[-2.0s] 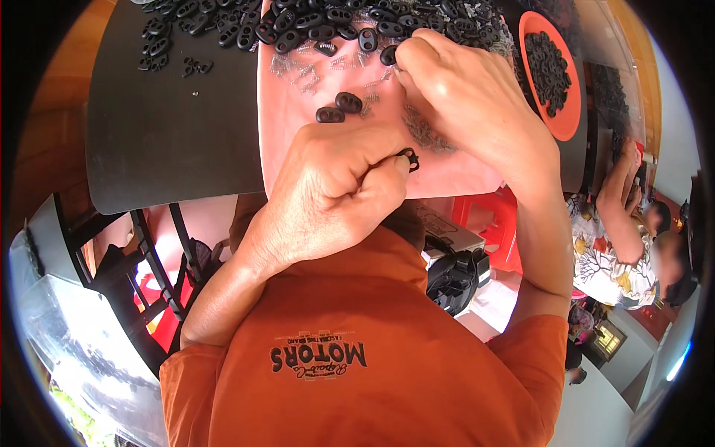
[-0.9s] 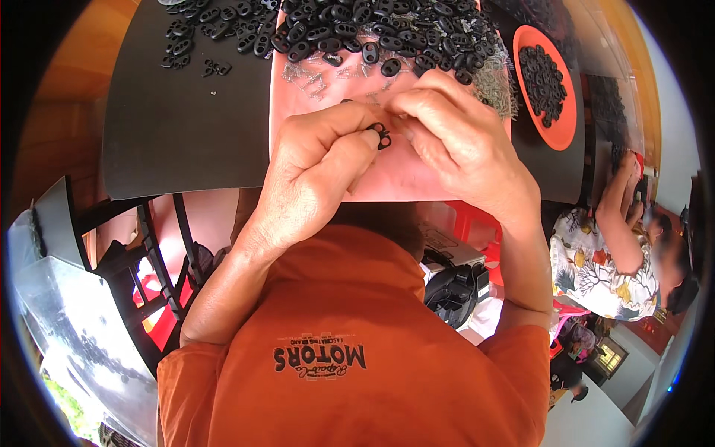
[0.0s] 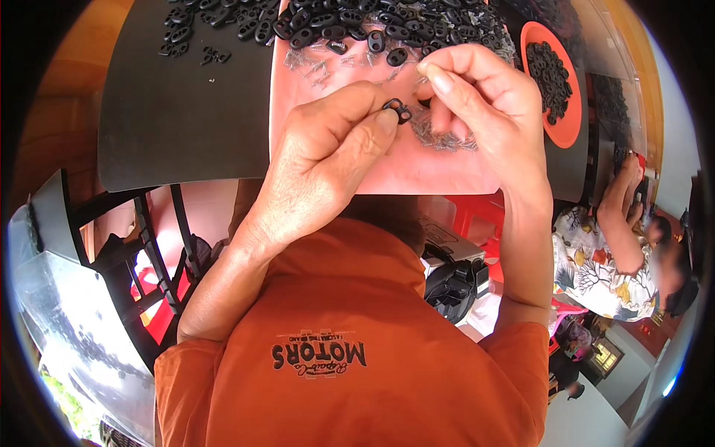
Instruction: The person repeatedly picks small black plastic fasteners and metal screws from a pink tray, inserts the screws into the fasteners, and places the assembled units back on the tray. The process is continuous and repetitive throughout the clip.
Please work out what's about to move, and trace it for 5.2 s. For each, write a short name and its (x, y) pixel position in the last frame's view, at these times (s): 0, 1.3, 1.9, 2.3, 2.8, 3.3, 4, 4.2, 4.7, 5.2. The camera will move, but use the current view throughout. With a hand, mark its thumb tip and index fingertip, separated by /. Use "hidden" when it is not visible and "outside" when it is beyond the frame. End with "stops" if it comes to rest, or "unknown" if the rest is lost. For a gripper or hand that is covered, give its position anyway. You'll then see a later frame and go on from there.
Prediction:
black two-ring plastic insert: (397, 111) (397, 91) (406, 101) (409, 104) (397, 114) (390, 129) (422, 131) (419, 130) (411, 130) (402, 127)
small metal spring: (422, 82) (409, 83) (417, 95) (416, 96) hidden hidden hidden hidden hidden hidden
left hand: (386, 123)/(390, 134) (392, 100)/(406, 79) (399, 112)/(400, 129) (404, 114)/(406, 126) (396, 123)/(409, 116) (388, 124)/(391, 144) (410, 139)/(396, 150) (403, 134)/(399, 144) (400, 136)/(400, 145) (394, 130)/(408, 137)
right hand: (433, 76)/(423, 76) (414, 74)/(415, 74) (426, 82)/(422, 85) (423, 87)/(424, 91) (410, 104)/(422, 110) (408, 118)/(408, 126) (429, 115)/(439, 121) (426, 118)/(433, 126) (432, 119)/(427, 129) (420, 121)/(429, 125)

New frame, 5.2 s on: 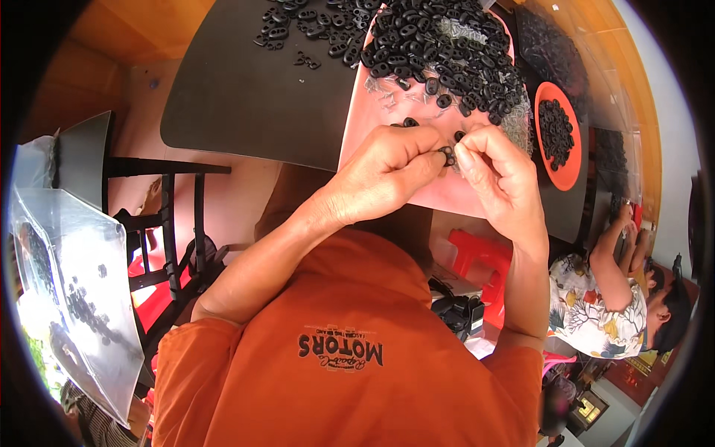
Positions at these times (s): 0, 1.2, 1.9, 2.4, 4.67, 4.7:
black two-ring plastic insert: (446, 155) (452, 171) (451, 170) (452, 171) (446, 152) (446, 152)
black oval fastener shell: hidden hidden hidden (405, 83) (470, 140) (470, 142)
left hand: (441, 156)/(448, 164) (439, 174)/(427, 182) (439, 172)/(430, 179) (439, 172)/(434, 178) (440, 152)/(445, 164) (440, 151)/(445, 164)
right hand: (459, 153)/(465, 157) (418, 70)/(418, 54) (430, 86)/(427, 77) (421, 94)/(407, 75) (472, 124)/(467, 142) (472, 125)/(467, 143)

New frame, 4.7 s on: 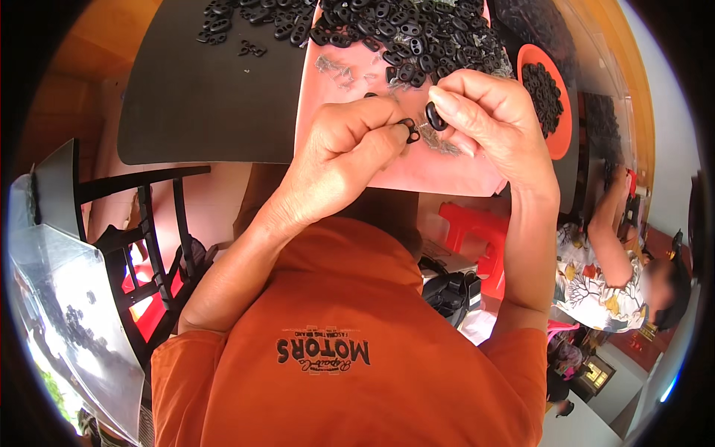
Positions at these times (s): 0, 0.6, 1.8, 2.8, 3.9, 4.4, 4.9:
black two-ring plastic insert: (409, 131) (402, 139) (393, 139) hidden hidden hidden hidden
black oval fastener shell: (436, 116) (427, 133) (399, 129) (397, 162) (393, 169) (400, 167) hidden
left hand: (400, 131)/(410, 144) (391, 143)/(392, 158) (377, 139)/(393, 147) (380, 147)/(371, 177) (380, 150)/(367, 186) (386, 151)/(369, 181) (390, 158)/(371, 188)
right hand: (436, 97)/(434, 117) (424, 116)/(427, 128) (370, 168)/(395, 111) (381, 173)/(398, 132) (375, 182)/(406, 158) (398, 182)/(413, 163) (549, 111)/(542, 117)

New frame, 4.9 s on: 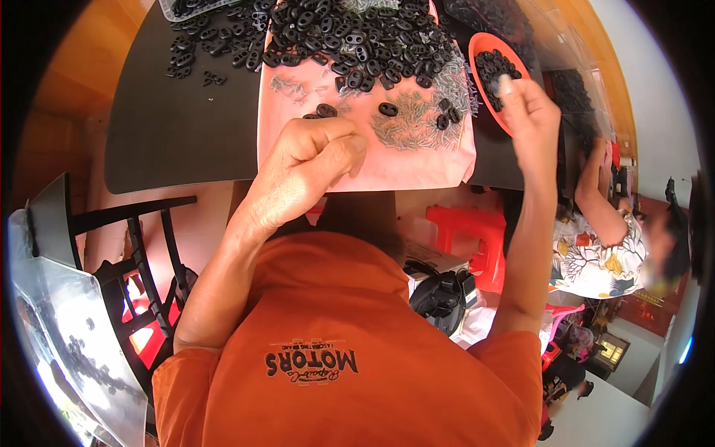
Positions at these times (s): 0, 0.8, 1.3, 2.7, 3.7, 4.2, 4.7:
black two-ring plastic insert: hidden hidden (342, 83) (371, 111) (371, 144) (371, 151) (370, 150)
left hand: (356, 142)/(342, 173) (366, 152)/(339, 170) (365, 156)/(339, 171) (356, 138)/(357, 148) (355, 151)/(356, 156) (354, 155)/(352, 164) (354, 154)/(345, 168)
right hand: (503, 83)/(499, 92) (376, 61)/(378, 57) (360, 93)/(365, 79) (380, 120)/(374, 103) (346, 91)/(352, 86) (367, 79)/(361, 71) (336, 95)/(324, 85)

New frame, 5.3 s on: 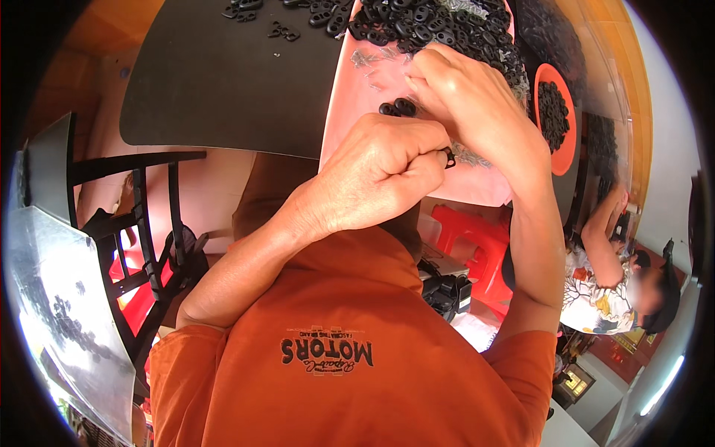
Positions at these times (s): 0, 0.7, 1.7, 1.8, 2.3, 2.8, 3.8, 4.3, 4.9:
black two-ring plastic insert: (449, 158) (447, 155) (447, 164) (450, 161) (442, 135) (439, 135) (440, 134) (448, 143) (451, 146)
small metal spring: hidden hidden hidden hidden (468, 98) (449, 130) hidden hidden hidden
left hand: (431, 157)/(434, 160) (433, 153)/(435, 160) (428, 161)/(428, 169) (433, 157)/(433, 163) (437, 139)/(440, 152) (430, 137)/(430, 153) (435, 138)/(431, 149) (444, 146)/(438, 153) (445, 147)/(445, 155)
right hand: (426, 83)/(439, 78) (419, 72)/(424, 66) (398, 77)/(407, 68) (416, 74)/(422, 66) (465, 104)/(465, 98) (458, 126)/(453, 122) (447, 125)/(455, 135) (461, 139)/(468, 139) (461, 138)/(472, 143)

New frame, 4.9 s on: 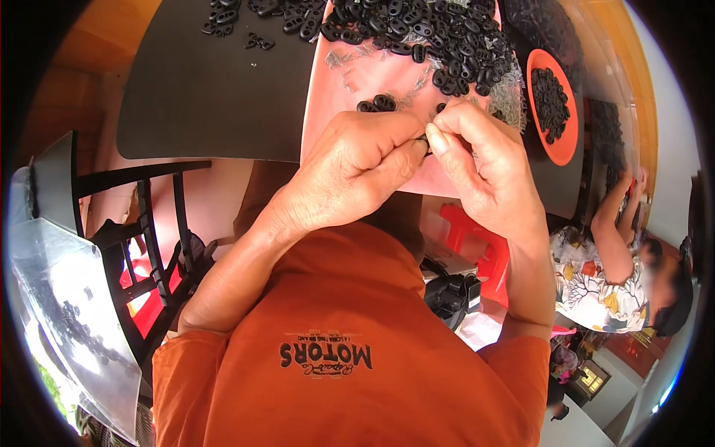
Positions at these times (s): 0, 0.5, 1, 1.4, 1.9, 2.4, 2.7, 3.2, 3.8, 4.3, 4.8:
black two-ring plastic insert: (426, 144) (423, 148) (422, 153) (417, 155) (419, 159) (419, 159) (420, 157) (421, 157) (428, 152) (416, 143) (404, 136)
black oval fastener shell: (400, 48) (400, 48) (400, 48) (400, 48) (400, 48) (385, 67) (386, 71) (384, 69) (392, 67) (421, 68) (421, 68)
small metal spring: hidden hidden hidden hidden hidden hidden hidden hidden hidden (427, 139) (412, 131)
left hand: (418, 145)/(422, 154) (419, 146)/(424, 153) (414, 154)/(420, 162) (407, 158)/(409, 167) (407, 157)/(406, 169) (404, 158)/(410, 168) (407, 155)/(411, 167) (409, 157)/(411, 167) (418, 150)/(417, 163) (403, 142)/(414, 149) (391, 135)/(404, 148)
right hand: (434, 135)/(446, 139) (434, 143)/(441, 148) (454, 130)/(451, 132) (433, 45)/(435, 39) (419, 59)/(418, 53) (406, 80)/(406, 63) (414, 78)/(410, 63) (401, 78)/(405, 61) (396, 69)/(407, 58) (415, 112)/(409, 107) (421, 132)/(404, 117)

